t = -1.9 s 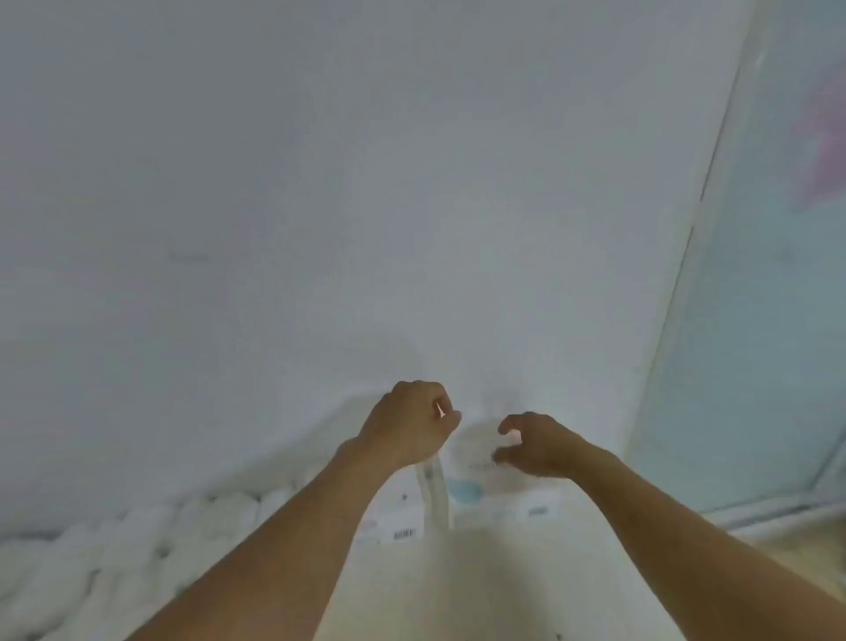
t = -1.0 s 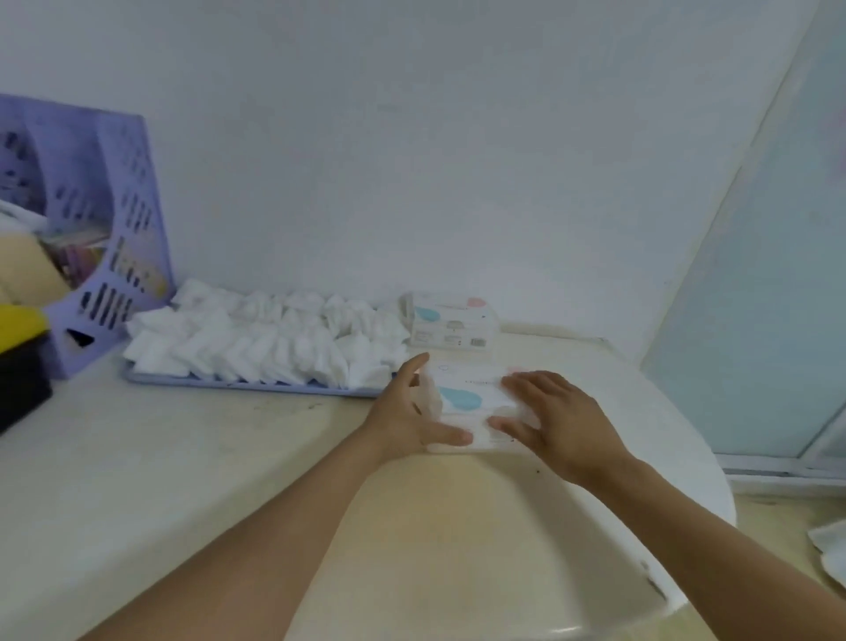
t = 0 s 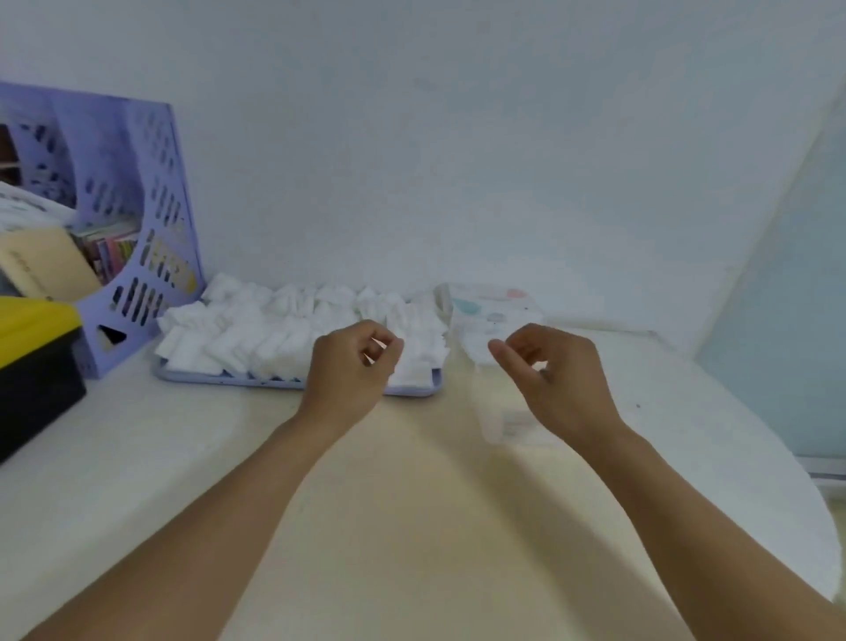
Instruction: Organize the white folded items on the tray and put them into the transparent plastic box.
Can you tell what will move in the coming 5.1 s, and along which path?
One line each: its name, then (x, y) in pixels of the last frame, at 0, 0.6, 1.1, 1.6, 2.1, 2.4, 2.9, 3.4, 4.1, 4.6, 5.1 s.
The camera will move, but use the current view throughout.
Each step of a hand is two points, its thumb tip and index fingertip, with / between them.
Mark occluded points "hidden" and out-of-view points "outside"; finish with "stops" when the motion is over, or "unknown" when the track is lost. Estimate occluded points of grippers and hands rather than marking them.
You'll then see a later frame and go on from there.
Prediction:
stack of white folded pads: (412, 367) (407, 358) (386, 322) (315, 305) (313, 310) (319, 309) (378, 312) (386, 334) (385, 336) (376, 341) (569, 342)
left hand: (397, 347)/(397, 354) (361, 335)/(363, 349) (364, 310)/(355, 290) (302, 295)/(310, 298) (303, 300)/(316, 306) (310, 301)/(320, 311) (355, 320)/(368, 313) (367, 327)/(392, 332) (366, 314)/(390, 330) (391, 346)/(398, 332) (508, 365)/(494, 347)
right hand: (493, 343)/(503, 364) (397, 376)/(424, 372) (380, 331)/(406, 313) (371, 323)/(391, 319) (371, 367)/(388, 363) (376, 359)/(391, 359) (394, 305)/(382, 297) (396, 319)/(382, 309) (395, 320)/(385, 309) (364, 310)/(360, 302) (564, 329)/(582, 322)

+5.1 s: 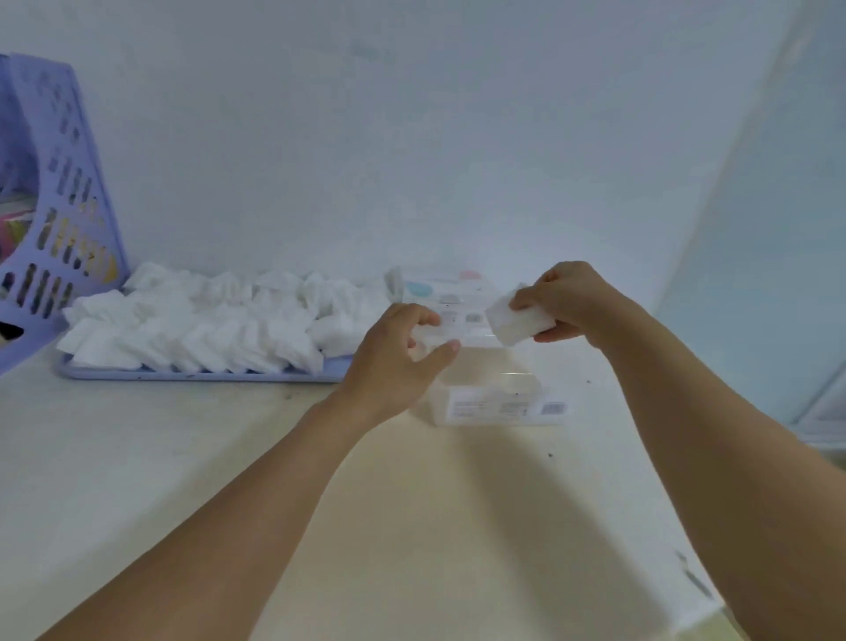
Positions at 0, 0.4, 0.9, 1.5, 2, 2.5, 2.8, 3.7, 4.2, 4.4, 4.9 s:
transparent plastic box with hinged lid: (493, 387) (502, 381) (487, 380) (484, 381) (472, 381) stops
stack of white folded pads: (517, 319) (523, 363) (513, 361) (529, 368) (529, 363) stops
stack of white folded pads: hidden hidden hidden hidden hidden (275, 340) (276, 340) (301, 317) (276, 323) (290, 331) (303, 335)
left hand: (455, 344)/(440, 326) (471, 397)/(438, 387) (469, 396)/(429, 385) (465, 397)/(428, 385) (293, 247)/(299, 267) (249, 356)/(254, 317) (253, 359)/(250, 323) (267, 335)/(265, 327) (266, 305)/(284, 306) (262, 311)/(284, 314) (264, 307)/(279, 326)
right hand: (512, 305)/(531, 299) (506, 359)/(536, 345) (494, 346)/(490, 341) (533, 372)/(507, 374) (362, 266)/(365, 287) (262, 365)/(286, 322) (261, 360)/(276, 307) (313, 321)/(304, 302) (271, 358)/(270, 298) (282, 351)/(282, 313) (309, 329)/(312, 334)

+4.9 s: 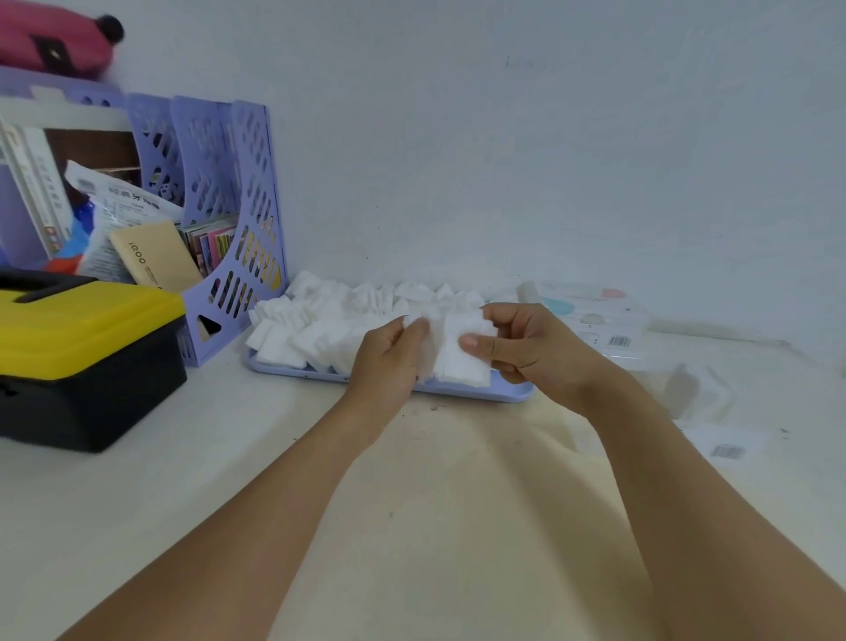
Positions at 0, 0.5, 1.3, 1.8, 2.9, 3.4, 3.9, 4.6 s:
transparent plastic box with hinged lid: (671, 412) (671, 412) (671, 412) (671, 412) (671, 412) (671, 412) (669, 421) (645, 415)
stack of white folded pads: (456, 348) (450, 353) (444, 355) (455, 361) (544, 319) (665, 384) (670, 403) (651, 391)
left hand: (420, 318)/(433, 338) (428, 339)/(455, 337) (419, 330)/(444, 338) (431, 329)/(457, 346) (534, 313)/(528, 308) (652, 428)/(607, 405) (639, 427)/(591, 415) (525, 302)/(514, 313)
right hand: (466, 343)/(467, 348) (458, 345)/(456, 340) (445, 347)/(465, 343) (455, 348)/(458, 346) (541, 311)/(534, 322) (647, 363)/(697, 361) (645, 391)/(685, 366) (590, 281)/(597, 274)

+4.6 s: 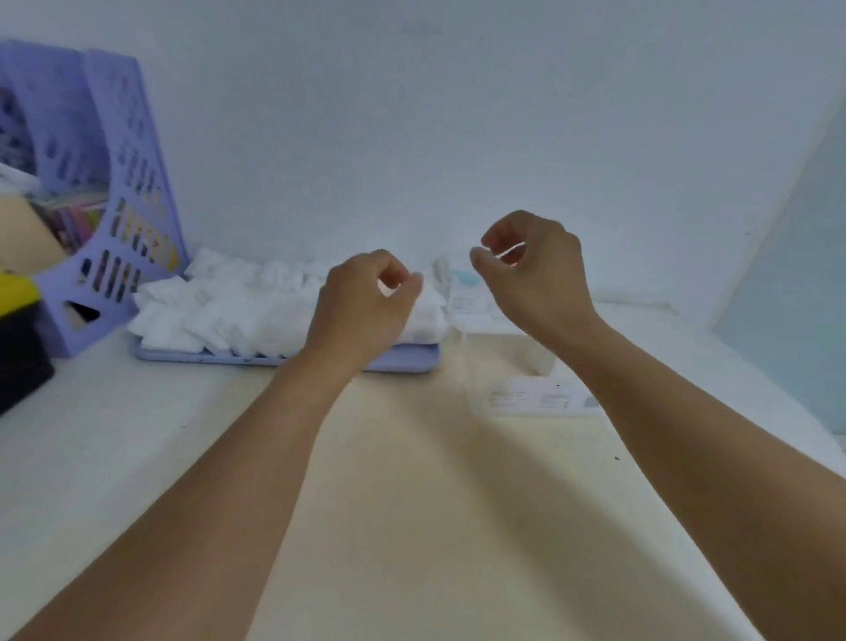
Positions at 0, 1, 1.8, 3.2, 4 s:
stack of white folded pads: hidden (306, 332) (305, 337) (188, 279) (216, 291)
left hand: (418, 274)/(410, 284) (272, 343)/(292, 309) (304, 311)/(332, 309) (201, 279)/(198, 280) (222, 290)/(223, 295)
right hand: (475, 250)/(484, 243) (283, 346)/(315, 336) (296, 300)/(318, 276) (265, 338)/(288, 313) (281, 342)/(293, 316)

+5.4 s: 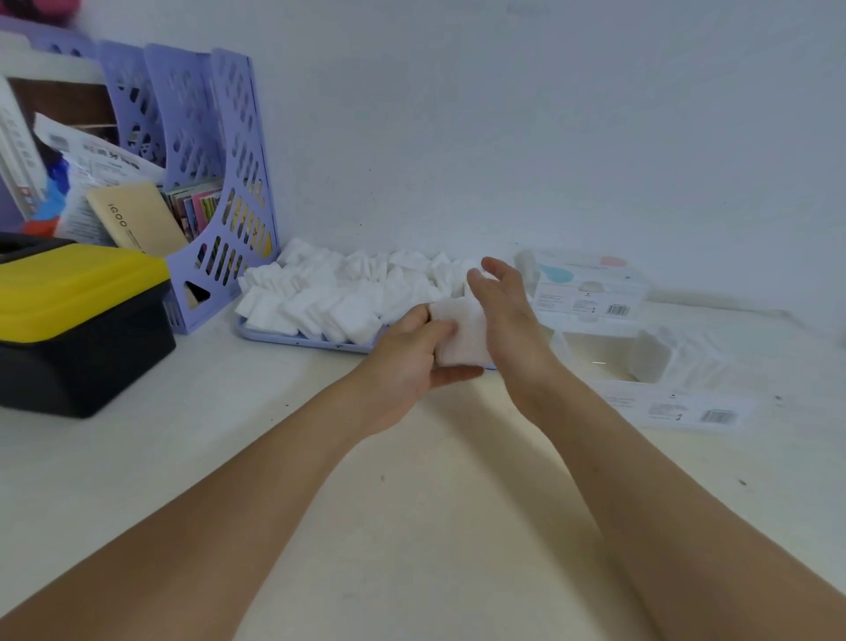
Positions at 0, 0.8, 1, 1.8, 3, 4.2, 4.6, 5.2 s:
transparent plastic box with hinged lid: (652, 381) (652, 381) (652, 381) (633, 384) (626, 376) stops
stack of white folded pads: (461, 332) (632, 319) (638, 361) (628, 357) hidden (606, 352) stops
stack of white folded pads: hidden hidden hidden hidden hidden (340, 314) (348, 275) (288, 260)
left hand: (453, 321)/(467, 310) (596, 318)/(576, 296) (632, 376)/(593, 371) (614, 371)/(573, 379) (390, 240)/(383, 239) (302, 303)/(303, 283) (324, 259)/(329, 262) (291, 248)/(297, 248)
right hand: (473, 271)/(478, 253) (619, 298)/(648, 305) (612, 344)/(650, 335) (602, 369)/(600, 358) (443, 305)/(442, 301) (345, 330)/(366, 318) (343, 274)/(330, 273) (353, 238)/(348, 260)

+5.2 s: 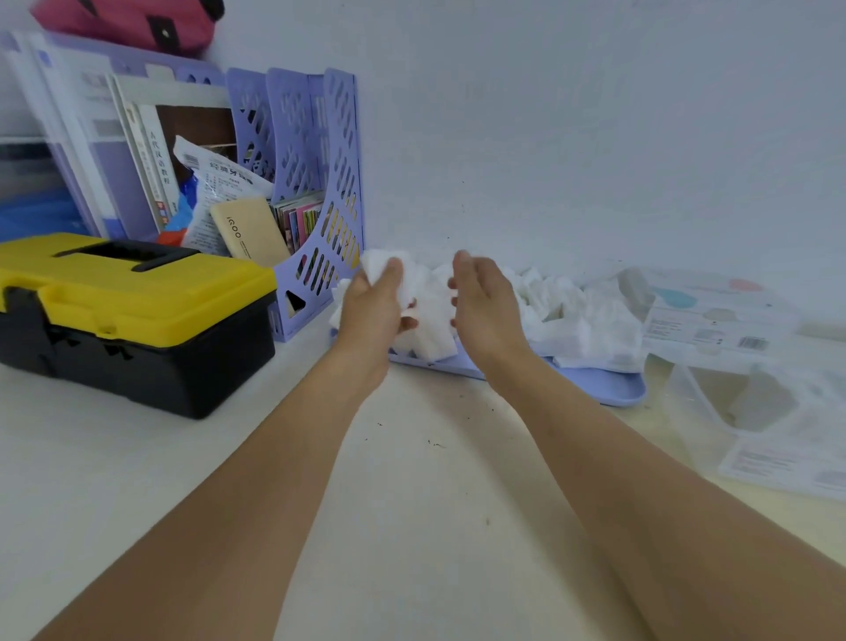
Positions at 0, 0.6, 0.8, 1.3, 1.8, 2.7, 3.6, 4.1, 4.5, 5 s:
stack of white folded pads: (386, 274) (365, 285) (374, 291) (432, 297) (438, 318) (337, 276) (362, 287) (571, 327) (596, 322) (632, 348)
small stack of white folded pads: hidden hidden hidden hidden hidden (404, 323) (436, 294) (627, 331) (689, 290) (698, 286)
left hand: (391, 262)/(395, 262) (362, 265)/(369, 273) (368, 277)/(369, 274) (398, 270)/(425, 275) (441, 293)/(440, 295) (314, 273)/(316, 270) (347, 266)/(351, 278) (581, 318)/(597, 321) (573, 293)/(575, 316) (614, 320)/(649, 338)
right hand: (457, 254)/(447, 276) (428, 333)/(454, 320) (444, 307)/(444, 304) (432, 304)/(424, 293) (435, 373)/(416, 271) (400, 339)/(424, 323) (450, 307)/(468, 326) (635, 340)/(633, 348) (704, 299)/(683, 297) (715, 294)/(684, 297)

